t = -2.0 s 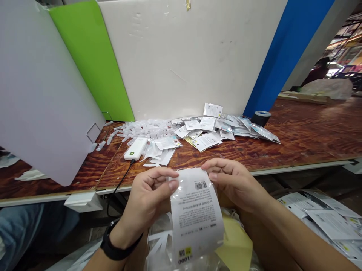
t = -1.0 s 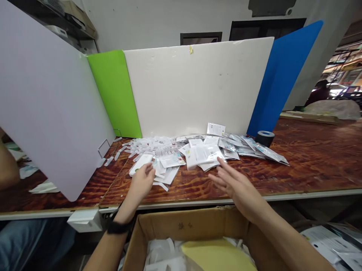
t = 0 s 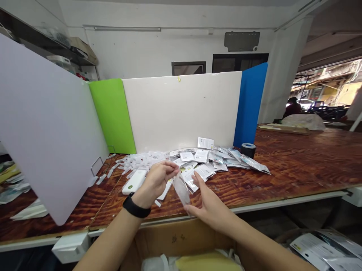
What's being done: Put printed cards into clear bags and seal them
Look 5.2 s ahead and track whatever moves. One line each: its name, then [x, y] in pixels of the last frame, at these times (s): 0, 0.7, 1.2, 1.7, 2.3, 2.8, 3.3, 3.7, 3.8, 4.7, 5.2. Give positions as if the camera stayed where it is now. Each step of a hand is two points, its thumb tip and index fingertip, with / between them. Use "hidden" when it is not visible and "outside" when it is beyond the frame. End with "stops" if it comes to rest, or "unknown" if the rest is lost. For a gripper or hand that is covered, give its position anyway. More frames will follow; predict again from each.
printed card in clear bag: [181, 188] [192, 190] [188, 207] [185, 193] [190, 204] [170, 209] [168, 199] [167, 198] [167, 199] [173, 218] [180, 223]
thin white adhesive backing strip: hidden hidden hidden hidden hidden [205, 193] [170, 260] hidden hidden hidden hidden
left hand: [175, 168]/[175, 166] [176, 157]/[174, 149] [186, 169]/[193, 172] [188, 178]/[195, 176] [188, 195]/[203, 190] [184, 183]/[189, 183] [170, 169]/[172, 176] [169, 169]/[172, 174] [169, 170]/[172, 175] [172, 183]/[176, 186] [172, 189]/[176, 180]
right hand: [189, 202]/[193, 172] [194, 172]/[190, 164] [200, 187]/[199, 176] [211, 188]/[205, 180] [204, 186]/[200, 192] [214, 173]/[213, 176] outside/[179, 269] [185, 207]/[196, 225] [186, 196]/[193, 203] [195, 189]/[187, 187] [198, 192]/[192, 184]

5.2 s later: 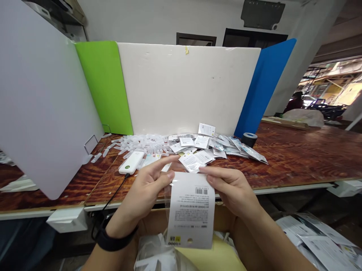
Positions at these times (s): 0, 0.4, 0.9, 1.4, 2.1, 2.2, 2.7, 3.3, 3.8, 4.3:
printed card in clear bag: [191, 210] [197, 224] [196, 217] [198, 203] [192, 136] stops
printed card in clear bag: [150, 160] [150, 160] [150, 160] [150, 160] [150, 160] [150, 160] [180, 189] [195, 198] [195, 195] [203, 202]
left hand: [176, 171]/[181, 161] [176, 185]/[178, 192] [179, 189]/[182, 183] [185, 184]/[189, 176] [143, 174]/[147, 164] [143, 171]/[147, 170] [179, 159]/[177, 168] [186, 163]/[189, 162] [195, 176]/[201, 173] [203, 195]/[213, 189]
right hand: [206, 176]/[199, 167] [220, 192]/[208, 198] [211, 186]/[206, 180] [200, 181]/[205, 175] [192, 168]/[191, 155] [187, 175]/[186, 161] [187, 196]/[187, 159] [202, 188]/[202, 171] [211, 183]/[206, 173] [210, 181]/[205, 187]

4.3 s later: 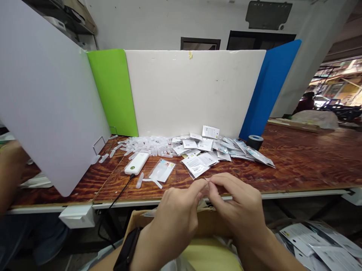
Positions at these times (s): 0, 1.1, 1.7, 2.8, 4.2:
printed card in clear bag: [204, 202] [186, 204] [193, 224] [196, 208] hidden
printed card in clear bag: [162, 171] [162, 171] [162, 171] [162, 171] [171, 182]
left hand: [205, 196]/[216, 190] [179, 170]/[179, 173] [177, 187]/[178, 193] [193, 188]/[192, 182] [163, 159]/[165, 164]
right hand: [212, 183]/[207, 188] [201, 178]/[189, 183] [214, 191]/[212, 191] [194, 186]/[205, 180] [187, 185]/[193, 154]

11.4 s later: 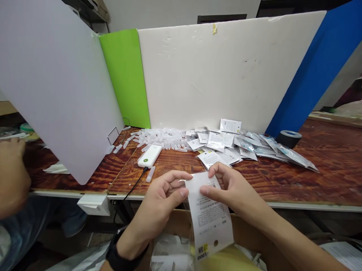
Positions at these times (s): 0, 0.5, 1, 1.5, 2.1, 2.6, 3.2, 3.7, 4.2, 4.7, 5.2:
printed card in clear bag: [209, 215] [208, 218] [200, 222] [216, 142] [216, 142] hidden hidden hidden hidden hidden hidden
small translucent plastic tube: [150, 174] [150, 174] [150, 174] [155, 171] [170, 169] [171, 168] [170, 169] [170, 169] [170, 170] [168, 164] [161, 159]
yellow sticker sheet: hidden hidden hidden hidden hidden [208, 156] [208, 157] [208, 155] [208, 154] [211, 152] [184, 167]
white printed card: hidden hidden hidden hidden hidden hidden [219, 163] [217, 162] [216, 161] [223, 158] [192, 160]
left hand: [191, 187]/[191, 178] [187, 184]/[184, 175] [161, 178]/[163, 170] [155, 174]/[153, 174] [170, 170]/[167, 171] [170, 168]/[167, 171] [171, 169]/[167, 172] [170, 170]/[167, 173] [170, 170]/[166, 173] [168, 166]/[166, 169] [159, 163]/[162, 156]
right hand: [200, 187]/[211, 180] [210, 181]/[210, 178] [209, 207]/[198, 198] [198, 187]/[195, 169] [198, 165]/[198, 158] [206, 159]/[202, 152] [203, 153]/[202, 150] unknown

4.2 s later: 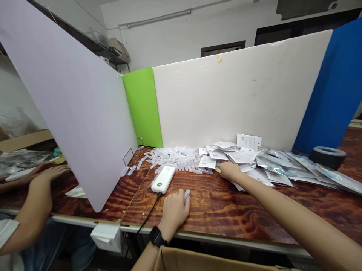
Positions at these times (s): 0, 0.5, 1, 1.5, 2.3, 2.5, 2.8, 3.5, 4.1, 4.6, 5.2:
small translucent plastic tube: [186, 196] [184, 189] [176, 183] [196, 200] [180, 188] [177, 192] [170, 190] [175, 182] hidden hidden hidden
yellow sticker sheet: [227, 176] [231, 174] [202, 193] [198, 195] stops
white printed card: [239, 185] [247, 183] [210, 185] [210, 181] [199, 162] [200, 161] [200, 161] hidden hidden hidden hidden
handful of translucent plastic tubes: hidden hidden hidden hidden hidden hidden hidden hidden [188, 162] [184, 164] [174, 169]
handful of translucent plastic tubes: hidden hidden hidden hidden hidden hidden hidden hidden [202, 166] [204, 161] [195, 157]
left hand: [187, 197]/[183, 199] [184, 191]/[182, 195] [175, 189]/[177, 180] [195, 205]/[197, 203] [181, 188]/[181, 189] [181, 190]/[180, 190] [178, 187]/[177, 193] [179, 178]/[179, 186] [190, 162]/[186, 160] unknown
right hand: [219, 173]/[220, 169] [220, 169]/[224, 171] [210, 198]/[206, 201] [207, 203]/[203, 194] [193, 172]/[196, 172] [196, 171]/[197, 172] [198, 169]/[200, 168] [204, 171]/[204, 170] [205, 168]/[204, 168] [206, 163]/[204, 163] [193, 155]/[187, 159]

